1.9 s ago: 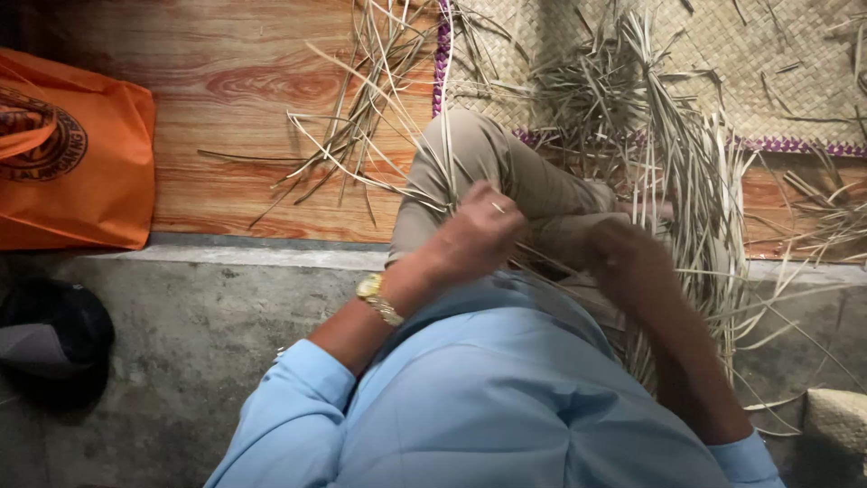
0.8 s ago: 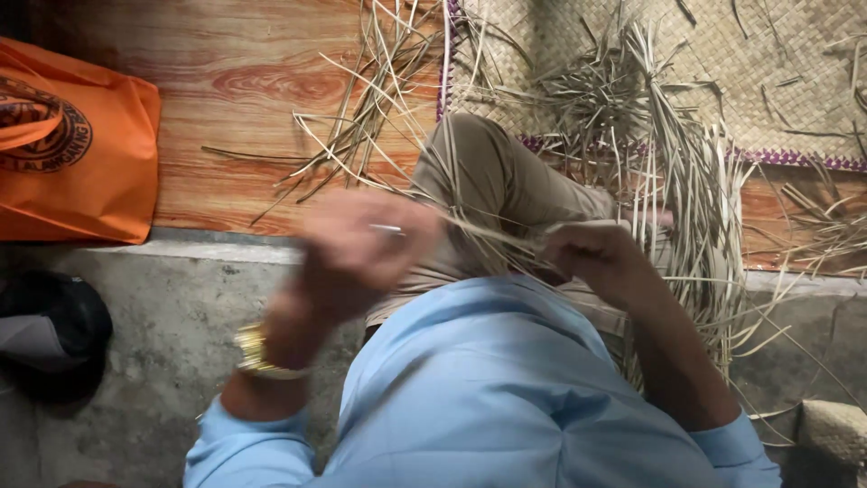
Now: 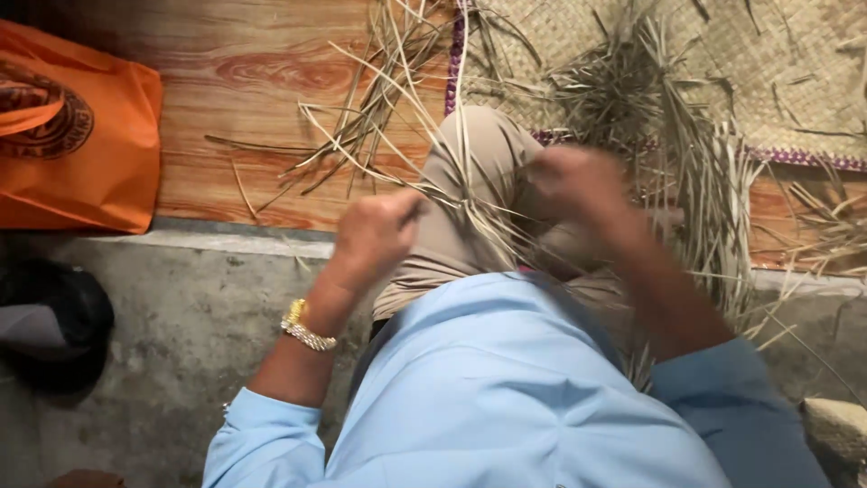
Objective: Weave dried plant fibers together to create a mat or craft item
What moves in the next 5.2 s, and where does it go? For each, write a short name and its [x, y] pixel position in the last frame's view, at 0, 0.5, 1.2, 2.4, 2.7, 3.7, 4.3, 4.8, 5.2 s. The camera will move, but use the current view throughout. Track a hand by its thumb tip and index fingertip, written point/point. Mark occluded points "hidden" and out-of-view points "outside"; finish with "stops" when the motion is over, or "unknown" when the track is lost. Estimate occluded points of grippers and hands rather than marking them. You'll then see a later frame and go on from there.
single dried fiber strip: [474, 197] [507, 180] [530, 189] [485, 199] [501, 158] [476, 195] [467, 204] hidden hidden
left hand: [417, 221]/[424, 209] [485, 194]/[490, 204] [470, 214]/[469, 210] [459, 209]/[465, 203] [379, 181]/[377, 184] [474, 195]/[467, 192] [457, 208]/[454, 203] stops
right hand: [535, 190]/[544, 180] [552, 157]/[547, 147] [632, 133]/[626, 153] [514, 199]/[505, 195] [633, 161]/[620, 152] [479, 210]/[478, 197] [481, 203]/[479, 194] [473, 211]/[468, 202] [471, 212]/[469, 204]

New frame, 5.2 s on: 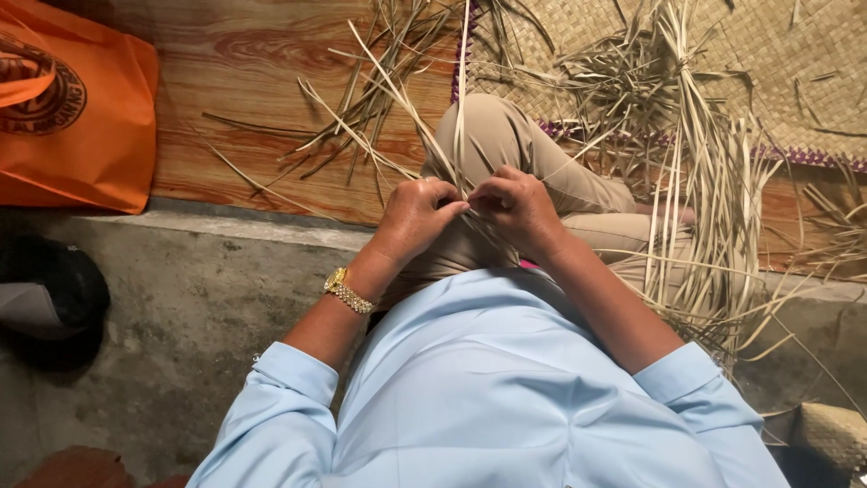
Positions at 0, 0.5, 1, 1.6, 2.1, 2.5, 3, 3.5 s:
right hand: [475, 207]/[474, 198] [479, 206]/[475, 198] [474, 208]/[470, 202] [535, 167]/[529, 161] [473, 206]/[471, 205] [473, 207]/[473, 202] [462, 210]/[469, 204] [478, 225]/[478, 218]

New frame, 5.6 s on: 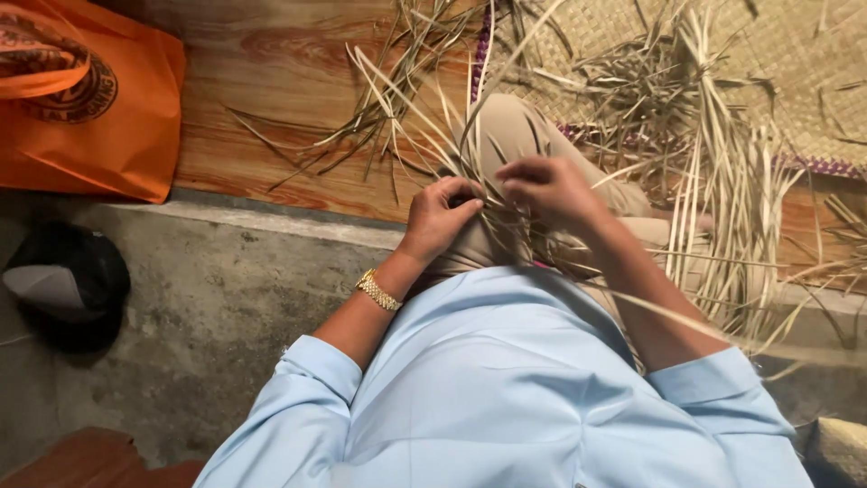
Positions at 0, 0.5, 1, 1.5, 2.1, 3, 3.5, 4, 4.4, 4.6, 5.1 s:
left hand: [482, 203]/[483, 192] [481, 200]/[483, 190] [477, 205]/[480, 197] [480, 205]/[477, 211] [481, 194]/[485, 194] stops
right hand: [508, 190]/[500, 176] [489, 201]/[484, 200] [479, 199]/[478, 182] [480, 193]/[477, 175] [493, 237]/[488, 231] [506, 229]/[515, 229] [495, 216]/[493, 216] [490, 210]/[492, 207] [488, 214]/[495, 210] [490, 210]/[493, 210] [499, 222]/[499, 212]

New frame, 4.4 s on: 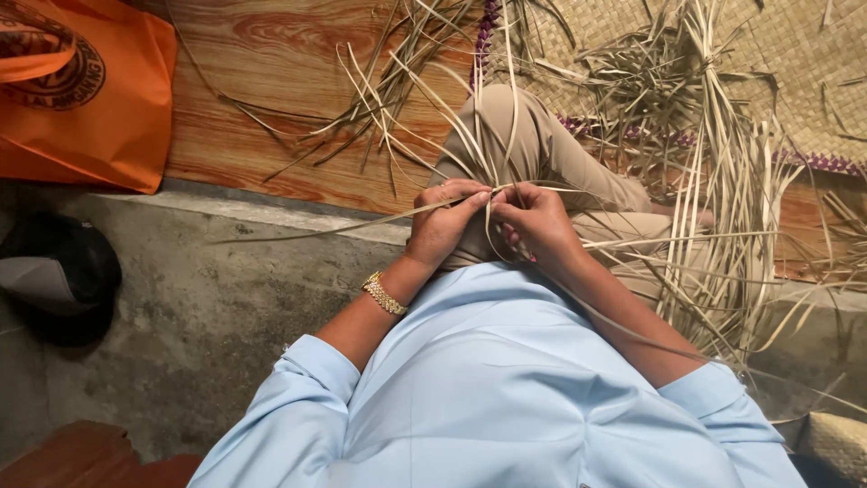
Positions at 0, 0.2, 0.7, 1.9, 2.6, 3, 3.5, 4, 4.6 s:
small bundle of dried fiber strips: [493, 192] [495, 195] [493, 194] [498, 195] [499, 197] [499, 198] [524, 185] [506, 189] [494, 205]
left hand: [487, 194]/[489, 188] [490, 196]/[492, 189] [486, 193]/[490, 188] [489, 195]/[495, 190] [491, 196]/[492, 192] [494, 199]/[494, 193] [514, 186]/[510, 175] [532, 195]/[501, 162] [417, 99]/[390, 75]
right hand: [488, 210]/[495, 207] [490, 206]/[493, 207] [499, 219]/[499, 209] [504, 192]/[516, 195] [534, 185]/[534, 179] [505, 224]/[507, 222] [539, 180]/[499, 192] [516, 196]/[515, 204] [499, 206]/[502, 221]

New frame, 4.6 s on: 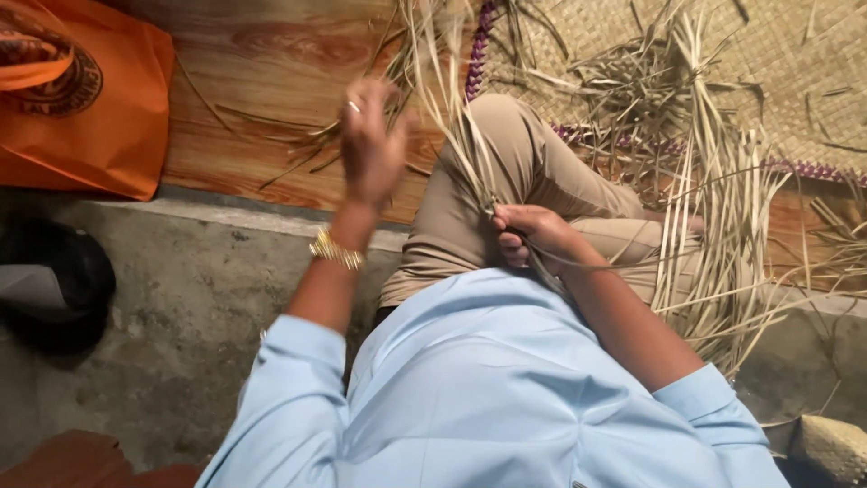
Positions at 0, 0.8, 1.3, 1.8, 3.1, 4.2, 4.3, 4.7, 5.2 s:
small bundle of dried fiber strips: [492, 211] [458, 188] [493, 190] [489, 190] [468, 147] [480, 188] stops
single dried fiber strip: hidden hidden hidden [711, 418] hidden hidden [593, 213] [627, 182] [576, 219]
left hand: [416, 108]/[389, 84] [448, 187]/[444, 185] [482, 191]/[477, 187] [483, 192]/[466, 185] [465, 75]/[466, 85] [444, 118]/[448, 113] [556, 194]/[574, 189] [531, 208]/[528, 204] [573, 214]/[574, 212]
right hand: [496, 213]/[500, 227] [555, 275]/[546, 249] [697, 399]/[676, 377] [672, 235]/[676, 229] [617, 341]/[616, 333] [609, 234]/[600, 222] [596, 222]/[590, 219] [688, 191]/[681, 192] [575, 228]/[567, 226]

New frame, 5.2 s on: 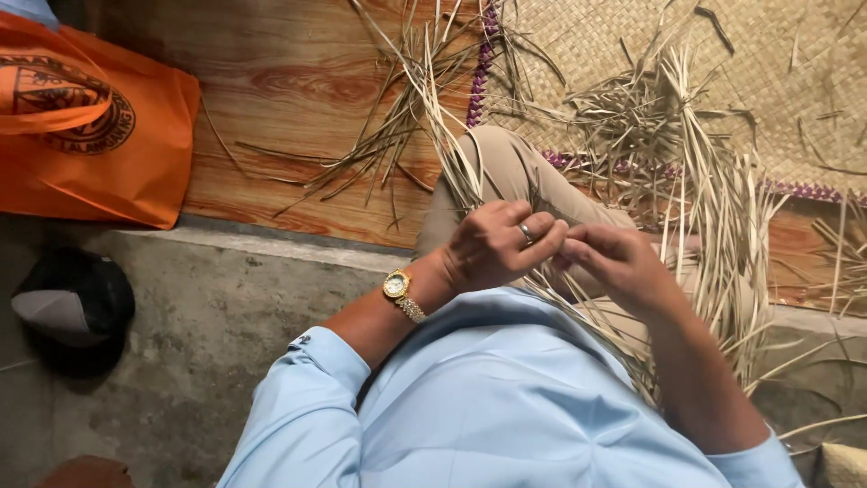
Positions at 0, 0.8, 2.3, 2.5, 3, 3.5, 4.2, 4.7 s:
single dried fiber strip: [565, 237] [523, 229] [403, 191] [459, 208] [489, 205] [483, 202] [475, 208] hidden
left hand: [559, 232]/[560, 230] [284, 132]/[292, 113] [262, 163]/[248, 160] [251, 160]/[238, 157] [486, 210]/[474, 194] [478, 203]/[472, 200] [472, 206]/[469, 206] [470, 212]/[469, 208]
right hand: [566, 246]/[559, 245] [575, 255]/[569, 240] [526, 222]/[523, 210] [525, 224]/[523, 211] [497, 205]/[494, 197] [496, 209]/[495, 197] [489, 211]/[485, 203] [481, 207]/[480, 202]

